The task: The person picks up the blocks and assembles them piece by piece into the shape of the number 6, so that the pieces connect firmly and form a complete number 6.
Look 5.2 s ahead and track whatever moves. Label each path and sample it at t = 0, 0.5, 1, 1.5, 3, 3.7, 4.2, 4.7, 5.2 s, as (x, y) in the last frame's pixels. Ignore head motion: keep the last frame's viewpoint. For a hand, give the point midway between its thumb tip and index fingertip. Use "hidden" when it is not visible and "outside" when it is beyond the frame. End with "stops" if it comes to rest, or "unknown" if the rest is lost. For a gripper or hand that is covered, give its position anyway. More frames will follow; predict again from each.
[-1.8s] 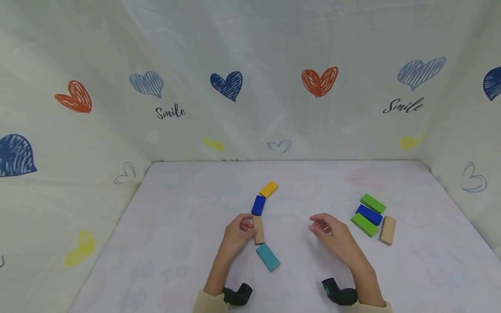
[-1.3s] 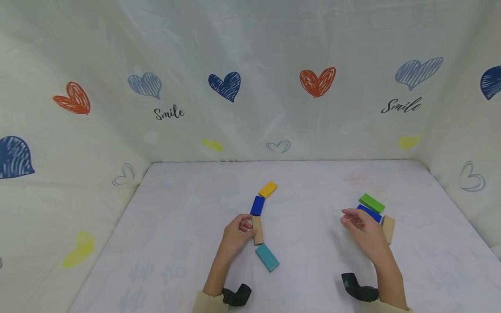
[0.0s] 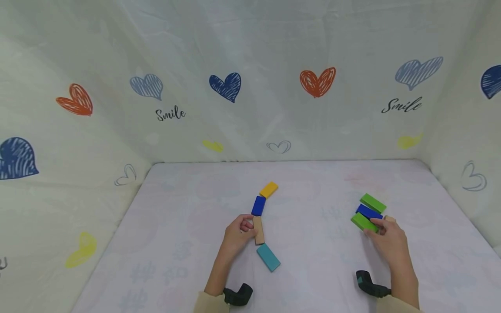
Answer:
green block: (364, 223) (364, 224) (364, 224) (360, 223) (320, 229) (309, 237) (300, 250) (299, 257) (296, 268)
right hand: (371, 228) (371, 230) (371, 231) (366, 230) (324, 235) (311, 242) (303, 254) (301, 261) (299, 270)

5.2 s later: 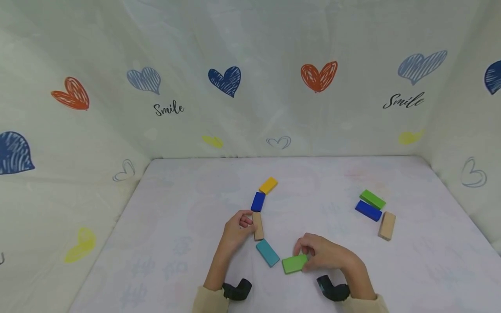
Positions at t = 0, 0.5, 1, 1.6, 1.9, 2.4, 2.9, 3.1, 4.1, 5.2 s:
right hand: (298, 266) (297, 267) (295, 268) (298, 265) (299, 263) (299, 263) (301, 252) (313, 233) (376, 213) (391, 227)

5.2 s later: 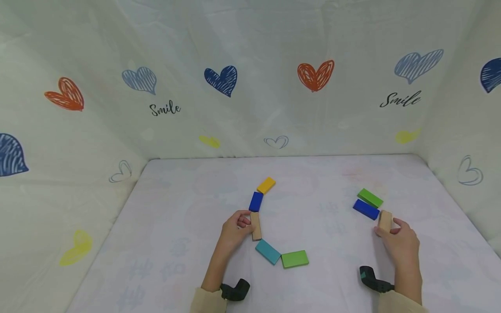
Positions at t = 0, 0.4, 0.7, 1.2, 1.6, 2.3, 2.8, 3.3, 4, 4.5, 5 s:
plain wooden block: (384, 223) (383, 222) (385, 220) (362, 211) (349, 211) (316, 213) (291, 214) (278, 208) (272, 210) stops
right hand: (388, 226) (387, 231) (391, 226) (368, 218) (353, 218) (320, 216) (294, 216) (281, 210) (276, 209) stops

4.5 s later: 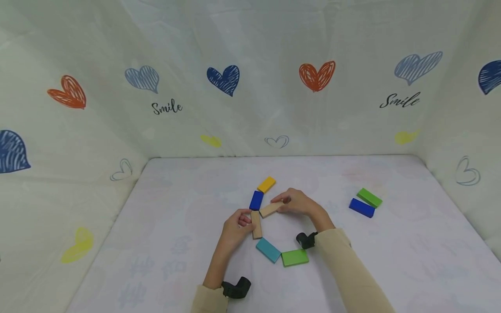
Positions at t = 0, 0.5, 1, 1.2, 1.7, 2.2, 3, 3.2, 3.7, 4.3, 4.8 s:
blue block: (362, 208) (362, 208) (362, 208) (362, 208) (362, 208) (362, 208) (361, 209) (361, 210) (362, 210) (360, 212) (352, 215)
right hand: (274, 207) (273, 207) (280, 200) (288, 200) (313, 205) (337, 208) (369, 213) (370, 215) (371, 218) (368, 218) (358, 222)

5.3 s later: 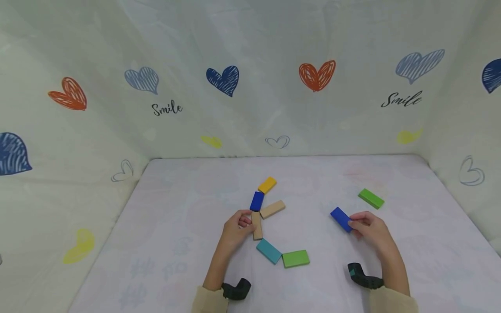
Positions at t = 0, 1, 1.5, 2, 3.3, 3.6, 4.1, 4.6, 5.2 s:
blue block: (342, 219) (324, 225) (318, 232) (314, 238) stops
right hand: (351, 223) (327, 223) (320, 231) (316, 236) (315, 230) (330, 221) (358, 213) (374, 204) (378, 203)

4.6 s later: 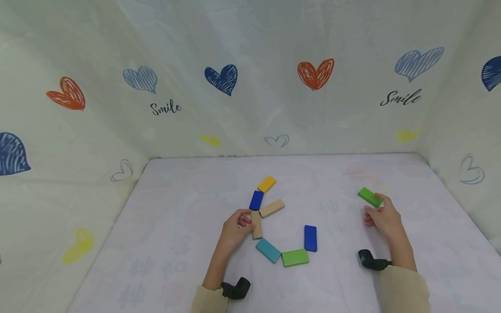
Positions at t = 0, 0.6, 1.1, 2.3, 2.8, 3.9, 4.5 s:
green block: (370, 197) (370, 197) (366, 198) (333, 202) (309, 205) (297, 208) (296, 208)
right hand: (374, 202) (377, 202) (371, 203) (338, 208) (314, 212) (301, 213) (300, 213)

